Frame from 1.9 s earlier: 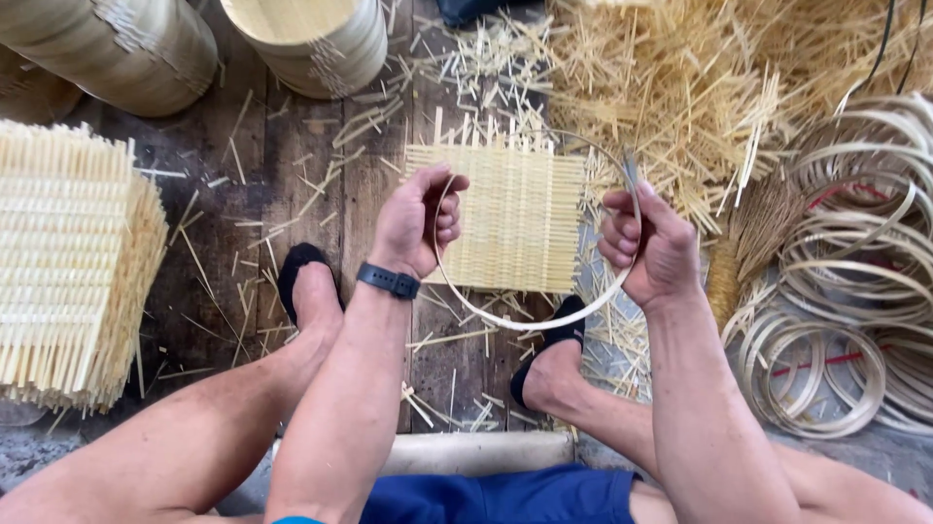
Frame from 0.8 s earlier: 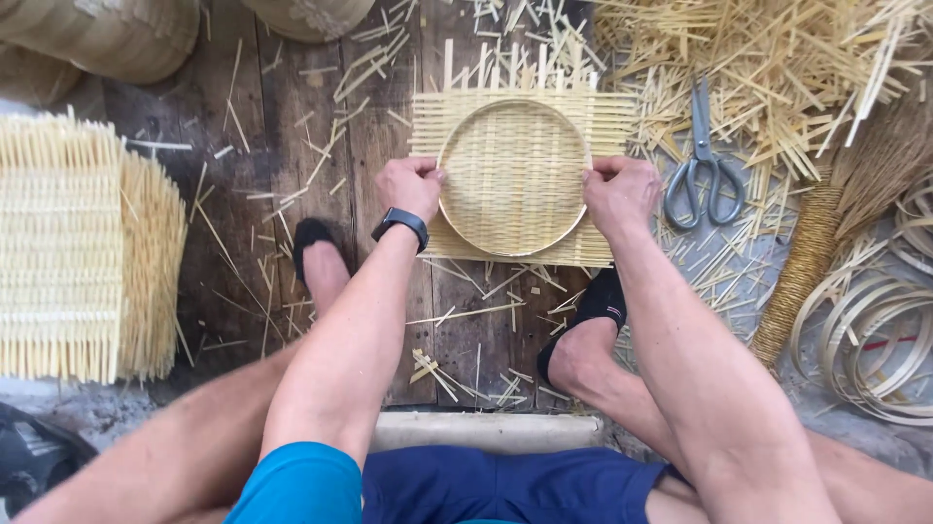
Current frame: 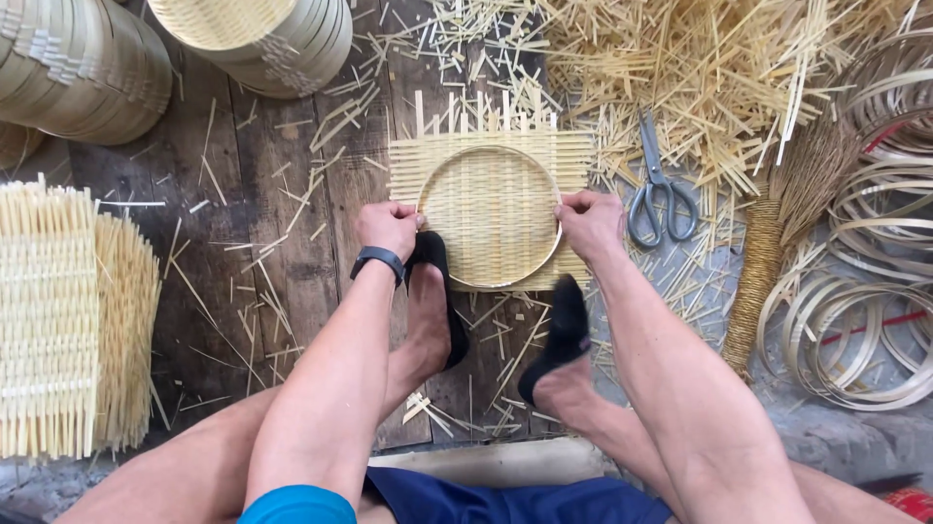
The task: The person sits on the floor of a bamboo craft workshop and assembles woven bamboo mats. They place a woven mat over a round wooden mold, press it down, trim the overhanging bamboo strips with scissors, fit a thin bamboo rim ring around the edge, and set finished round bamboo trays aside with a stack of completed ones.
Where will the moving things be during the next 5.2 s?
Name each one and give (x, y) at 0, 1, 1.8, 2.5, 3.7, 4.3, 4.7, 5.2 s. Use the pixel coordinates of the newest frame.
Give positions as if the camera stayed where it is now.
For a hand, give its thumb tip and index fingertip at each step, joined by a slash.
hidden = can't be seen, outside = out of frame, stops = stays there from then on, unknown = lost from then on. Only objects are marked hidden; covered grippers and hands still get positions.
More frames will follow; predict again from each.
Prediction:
thin bamboo rim ring: (490, 217) (505, 201) (496, 208) (511, 165) (500, 210) (508, 219) (511, 215) (508, 224)
woven bamboo mat: (493, 207) (509, 164) (495, 190) (525, 151) (511, 198) (518, 209) (528, 206) (523, 214)
round wooden mold: hidden hidden hidden (498, 146) (503, 209) (509, 219) (514, 216) (509, 225)
large grey scissors: (657, 185) (657, 185) (657, 185) (657, 185) (590, 248) (587, 214) (579, 196) (579, 198)
left hand: (420, 220)/(416, 215) (487, 141)/(487, 132) (482, 129)/(464, 157) (505, 203)/(518, 191) (509, 231)/(522, 173) (527, 241)/(532, 184) (522, 243)/(536, 183) (494, 243)/(543, 208)
right hand: (558, 211)/(563, 205) (482, 247)/(473, 210) (519, 138)/(514, 151) (787, 150)/(786, 171) (559, 251)/(569, 252) (579, 238)/(615, 220) (582, 213)/(616, 200) (606, 197)/(618, 204)

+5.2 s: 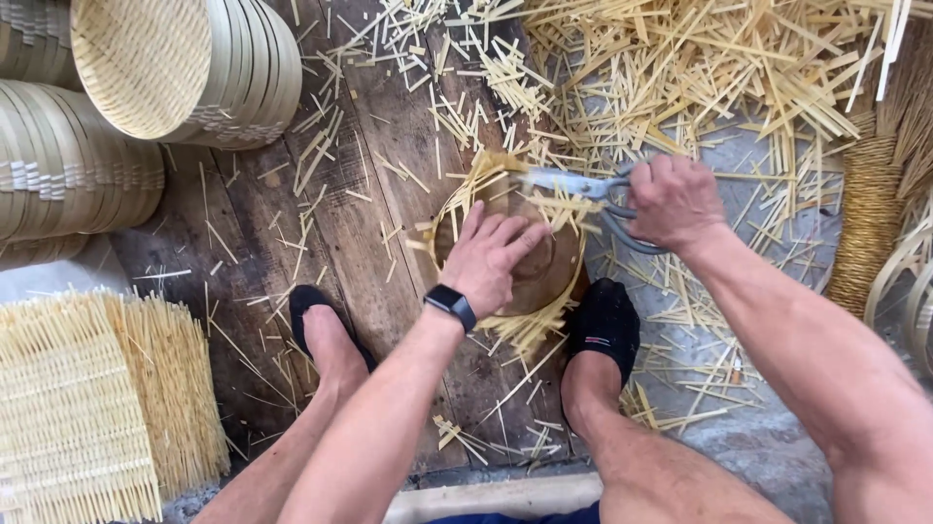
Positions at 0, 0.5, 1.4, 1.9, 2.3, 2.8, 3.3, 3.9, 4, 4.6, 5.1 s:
large grey scissors: (601, 191) (599, 183) (621, 191) (592, 191) (607, 190) (588, 190) (590, 188) (607, 188) (593, 189) (587, 197) (580, 196)
left hand: (497, 266)/(547, 222) (548, 253)/(464, 204) (524, 278)/(518, 202) (523, 289)/(534, 211) (507, 285)/(543, 219) (552, 277)/(541, 244) (531, 294)/(536, 256) (528, 270)/(482, 204) (522, 278)/(495, 210) (519, 279)/(524, 210) (498, 295)/(536, 237)
right hand: (639, 180)/(657, 186) (642, 189)/(654, 191) (660, 199)/(676, 191) (637, 173)/(650, 182) (633, 198)/(666, 180) (607, 207)/(649, 182) (627, 190)/(647, 185) (629, 200)/(661, 186) (609, 212)/(649, 178) (620, 203)/(641, 192) (612, 208)/(638, 204)

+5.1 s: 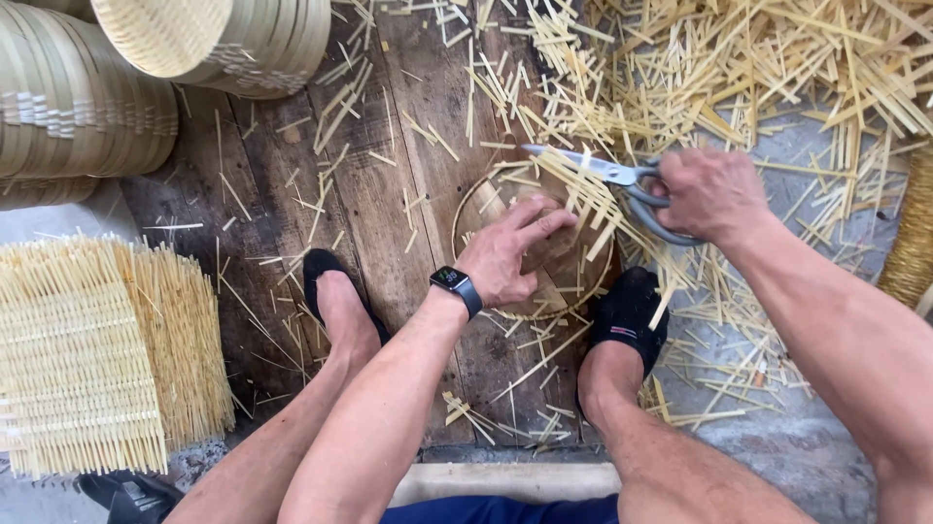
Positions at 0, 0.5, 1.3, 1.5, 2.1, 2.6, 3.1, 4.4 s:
thin bamboo rim ring: (532, 240) (533, 230) (546, 225) (546, 229) (543, 226) (550, 226) (544, 248) (537, 219)
round wooden mold: (532, 240) (535, 231) (541, 235) (543, 237) (542, 230) (548, 225) (544, 245) (599, 238)
large grey scissors: (624, 176) (788, 252) (729, 150) (715, 154) stops
left hand: (525, 275)/(572, 217) (566, 234)/(514, 185) (584, 184)/(575, 163) (592, 181)/(575, 165) (578, 150)/(556, 112) (476, 215)/(470, 212) (499, 290)/(501, 286) (477, 236)/(493, 218)
right hand: (655, 191)/(683, 189) (762, 284)/(799, 296) (713, 209)/(750, 182) (612, 231)/(626, 217) (603, 237)/(617, 243) (620, 234)/(626, 236) (615, 244)/(622, 241) (644, 232)/(616, 218)

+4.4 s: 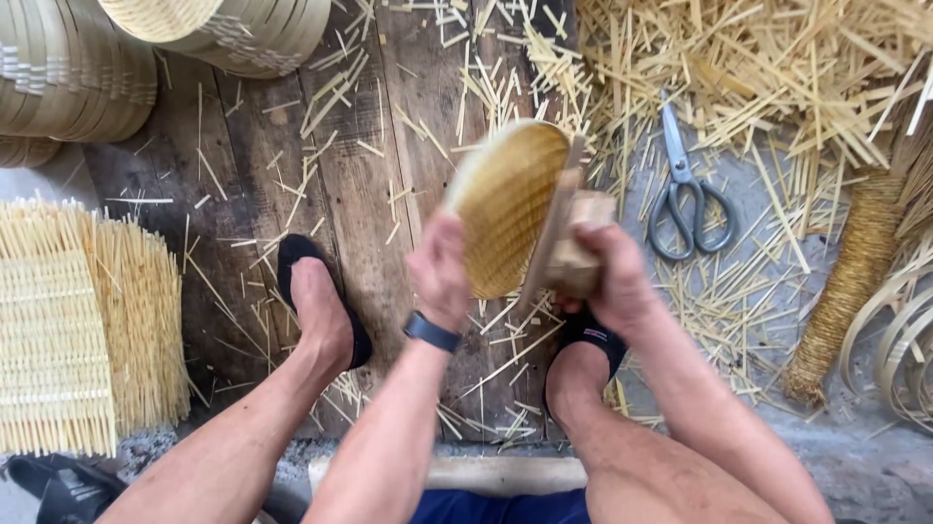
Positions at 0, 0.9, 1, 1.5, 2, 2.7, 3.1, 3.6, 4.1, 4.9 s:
thin bamboo rim ring: (507, 208) (470, 160) (457, 146) outside outside stops
woven bamboo mat: (510, 208) (470, 160) (457, 146) outside outside stops
round wooden mold: (563, 236) (685, 237) (684, 239) (680, 241) (676, 232) (484, 213) (484, 199) (484, 199) hidden hidden
woven bamboo mat: hidden hidden hidden outside outside outside outside outside (486, 231) (489, 222)
left hand: (449, 228)/(465, 215) (461, 254)/(484, 227) (434, 246)/(461, 218) (198, 33)/(208, 9) (224, 35)/outside (294, 274)/(287, 267) (277, 269)/(289, 267) (290, 266)/(276, 216) (506, 343)/(527, 286) (452, 241)/(401, 168)
right hand: (603, 230)/(579, 221) (668, 239)/(752, 225) (665, 243)/(751, 227) (664, 247)/(752, 230) (674, 242)/(762, 225) (549, 244)/(540, 243) (576, 243)/(570, 238) (608, 239)/(606, 231) (571, 230)/(576, 217) (575, 210)/(594, 183)

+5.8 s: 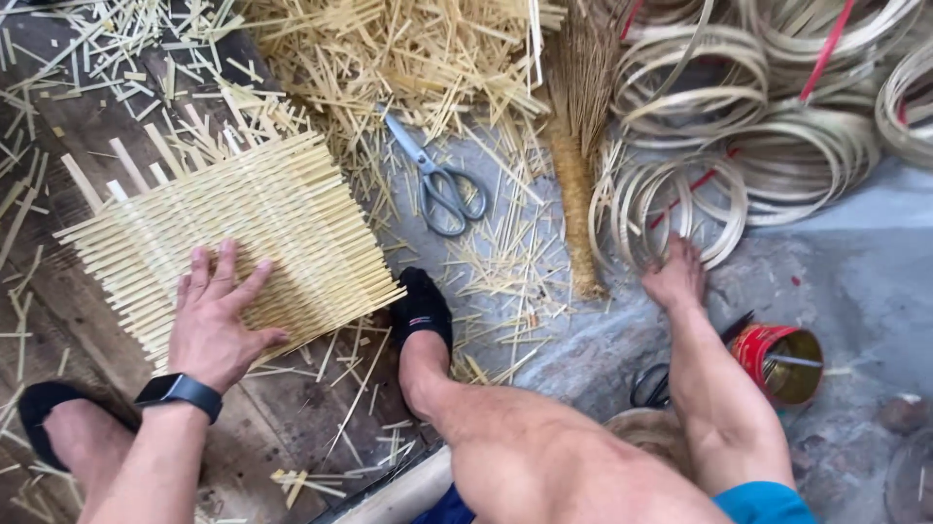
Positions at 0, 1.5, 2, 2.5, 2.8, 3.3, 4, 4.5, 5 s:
woven bamboo mat: (233, 245) (261, 298) (265, 277) (257, 260) stops
thin bamboo rim ring: hidden hidden hidden (537, 253) (317, 479) outside (250, 355) (149, 323) (195, 328)
bundle of coiled bamboo rings: (678, 213) hidden (616, 223) stops
left hand: (292, 337)/(271, 263) (274, 335)/(266, 298) (265, 335)/(275, 282) (437, 388)/(376, 337) outside/(107, 510) outside/(226, 468) (336, 464)/(317, 437) outside/(17, 424) (35, 352)/(85, 368)

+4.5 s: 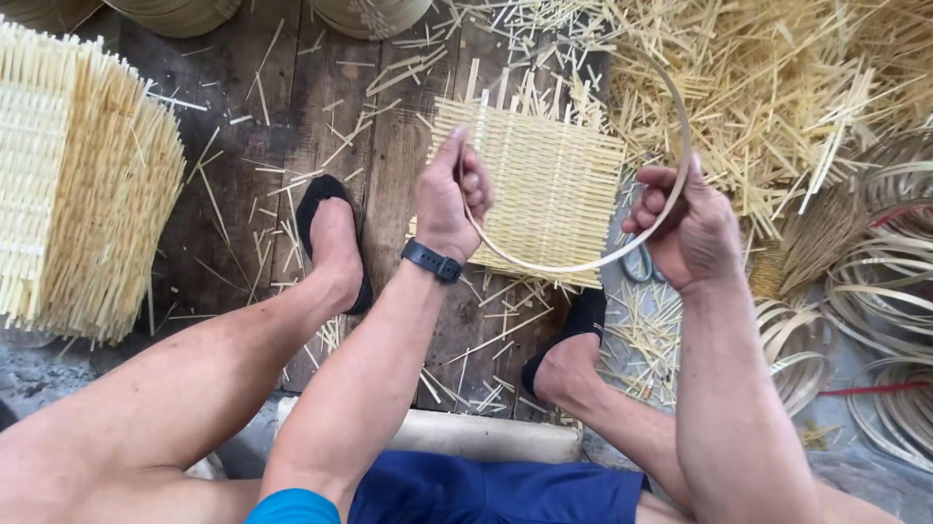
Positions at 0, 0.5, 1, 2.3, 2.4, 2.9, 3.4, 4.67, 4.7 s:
woven bamboo mat: (525, 186) (525, 186) (525, 186) (525, 186) (525, 186) (538, 173) (531, 211) (509, 230) (507, 232)
thin bamboo rim ring: (576, 157) (539, 186) (525, 195) (528, 200) (529, 207) (535, 182) (536, 200) (513, 224) (511, 226)
left hand: (452, 122)/(464, 157) (459, 134)/(465, 162) (454, 179)/(455, 165) (456, 179)/(453, 169) (471, 161)/(467, 150) (527, 122)/(531, 124) (539, 123)/(528, 135) (536, 142)/(513, 159) (529, 143)/(510, 159)
right hand: (696, 157)/(648, 178) (633, 179)/(628, 190) (588, 204)/(595, 192) (593, 205)/(600, 199) (572, 203)/(591, 183) (490, 242)/(493, 208) (559, 142)/(555, 140) (570, 159)/(562, 188) (570, 158)/(564, 186)

